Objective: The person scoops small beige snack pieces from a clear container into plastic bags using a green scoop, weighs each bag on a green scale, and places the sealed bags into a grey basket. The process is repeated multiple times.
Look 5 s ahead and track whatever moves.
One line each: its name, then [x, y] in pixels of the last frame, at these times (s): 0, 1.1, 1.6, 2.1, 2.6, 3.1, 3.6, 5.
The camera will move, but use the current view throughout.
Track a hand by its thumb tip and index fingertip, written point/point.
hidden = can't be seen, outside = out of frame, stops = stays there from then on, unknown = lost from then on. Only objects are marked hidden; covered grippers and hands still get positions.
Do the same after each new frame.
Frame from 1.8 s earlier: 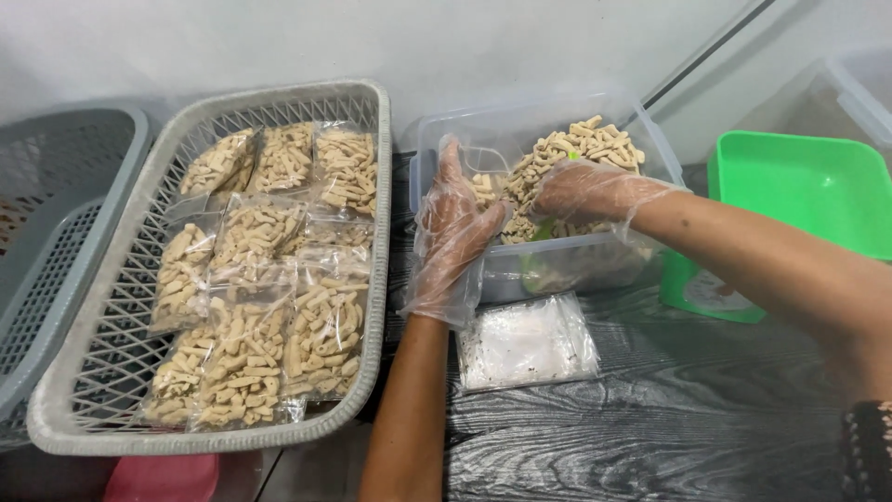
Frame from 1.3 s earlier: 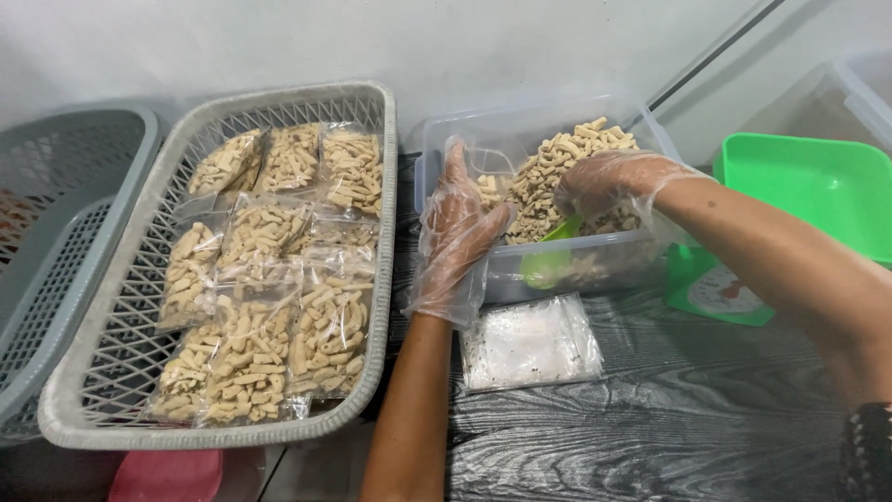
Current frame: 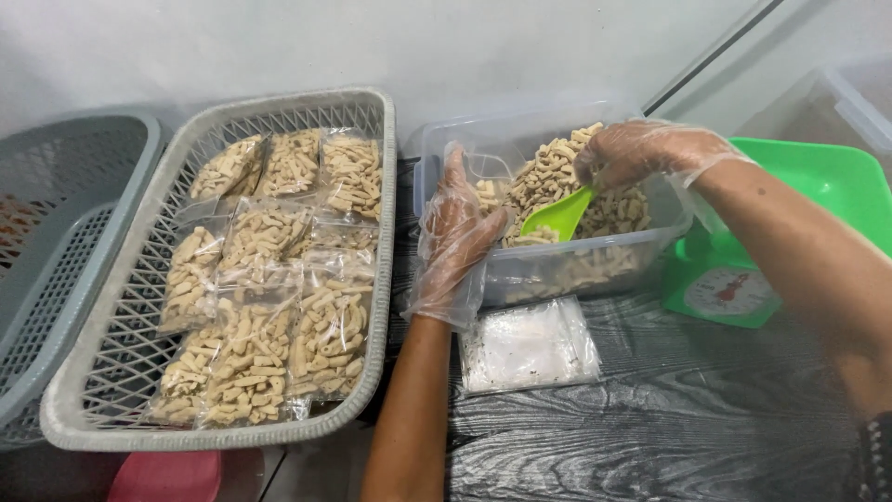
green plastic scoop: [563, 213] [511, 120] [540, 242] [551, 265] stops
left hand: [508, 207]/[461, 141] [507, 209]/[453, 146] [512, 206]/[461, 145] [526, 213]/[477, 144] [527, 217]/[482, 146] [524, 216]/[485, 145] [532, 220]/[484, 150] [531, 205]/[494, 161]
right hand: [594, 193]/[587, 183] [593, 90]/[595, 115] [577, 232]/[571, 224] [514, 147]/[503, 145] [504, 160]/[515, 163] [517, 167]/[519, 166] [499, 158]/[500, 154] [513, 174]/[504, 154]

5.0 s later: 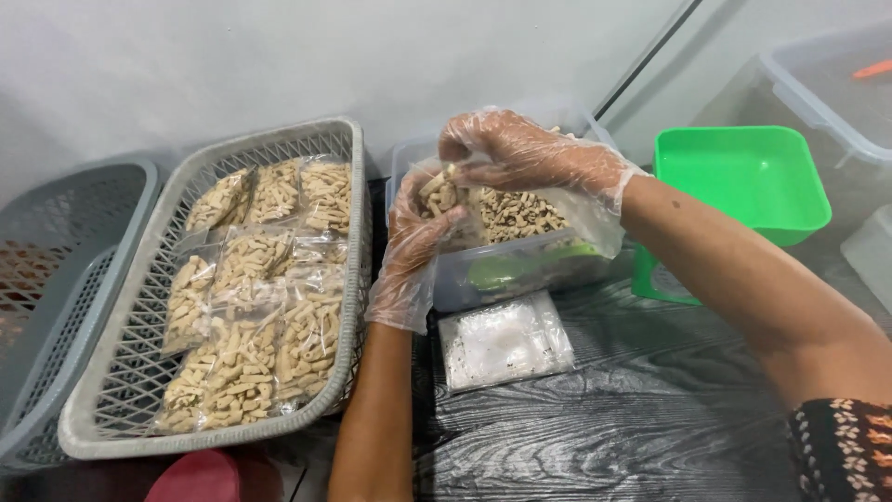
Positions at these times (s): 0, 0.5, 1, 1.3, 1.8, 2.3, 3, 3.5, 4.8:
clear plastic bag of beige snacks: [445, 198] [502, 181] [616, 157] [700, 143] [768, 147] [739, 189] [736, 185] [729, 184] [536, 373]
left hand: [479, 207]/[445, 171] [520, 217]/[493, 140] [640, 194]/[610, 121] [708, 162]/[687, 100] [729, 148]/[731, 155] [705, 215]/[714, 184] [665, 219]/[667, 187] [651, 226]/[651, 198] [536, 325]/[530, 312]
right hand: [457, 181]/[448, 163] [525, 127]/[513, 109] [684, 106]/[683, 66] [780, 70]/[790, 76] [846, 139]/[839, 144] [799, 220]/[810, 208] [798, 227]/[814, 202] [787, 179]/[792, 183] [542, 317]/[543, 317]

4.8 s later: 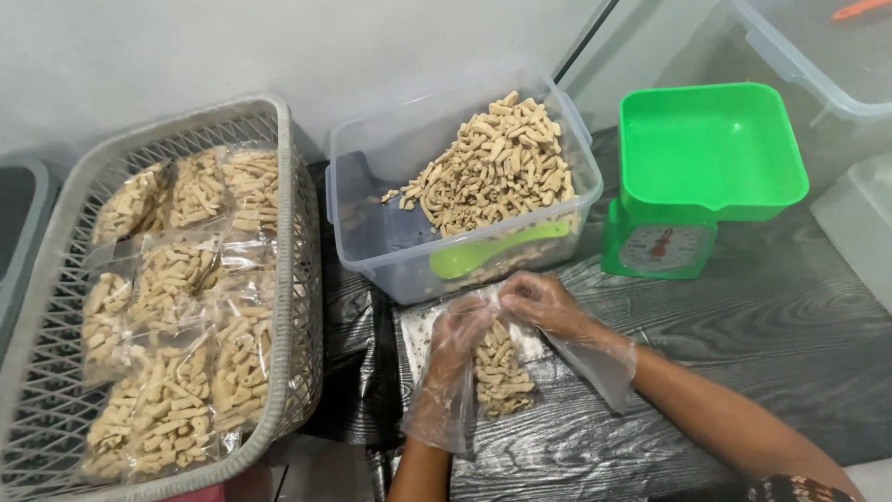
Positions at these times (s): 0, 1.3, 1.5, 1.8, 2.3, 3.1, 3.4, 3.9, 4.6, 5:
left hand: [497, 316]/[492, 300] [496, 314]/[485, 310] [500, 317]/[489, 311] [494, 316]/[485, 309] [481, 302]/[473, 314] [467, 302]/[472, 322] [477, 306]/[475, 328] [485, 308]/[479, 330] [507, 323]/[485, 297] [509, 331]/[481, 289]

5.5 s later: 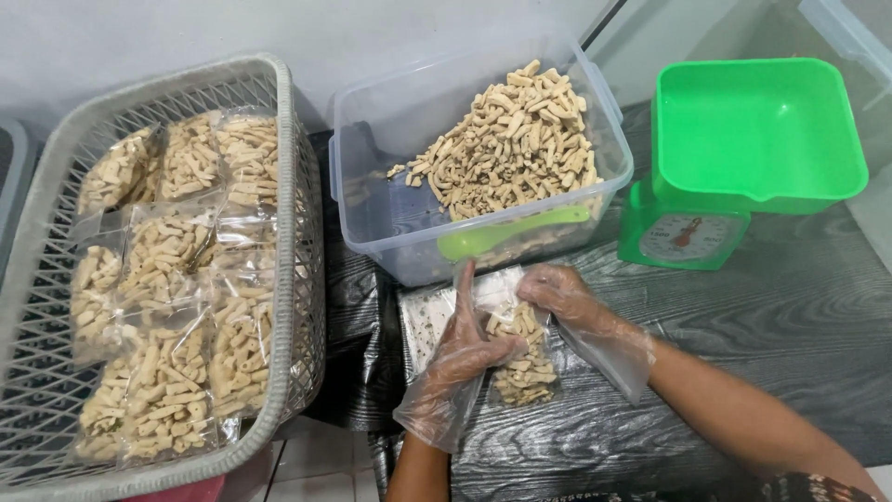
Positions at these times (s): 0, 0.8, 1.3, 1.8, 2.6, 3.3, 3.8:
clear plastic bag of beige snacks: [520, 346] [517, 326] [514, 314] [515, 316] [511, 323] [512, 324] [500, 327]
left hand: [528, 343]/[465, 258] [562, 359]/[511, 265] [523, 336]/[507, 275] [509, 325]/[498, 264] [527, 326]/[508, 275] [528, 322]/[511, 284] [532, 383]/[509, 300]
right hand: [517, 291]/[521, 294] [528, 269]/[531, 277] [538, 262]/[538, 269] [537, 264]/[534, 271] [516, 307]/[509, 275] [514, 302]/[509, 275] [517, 327]/[497, 274]

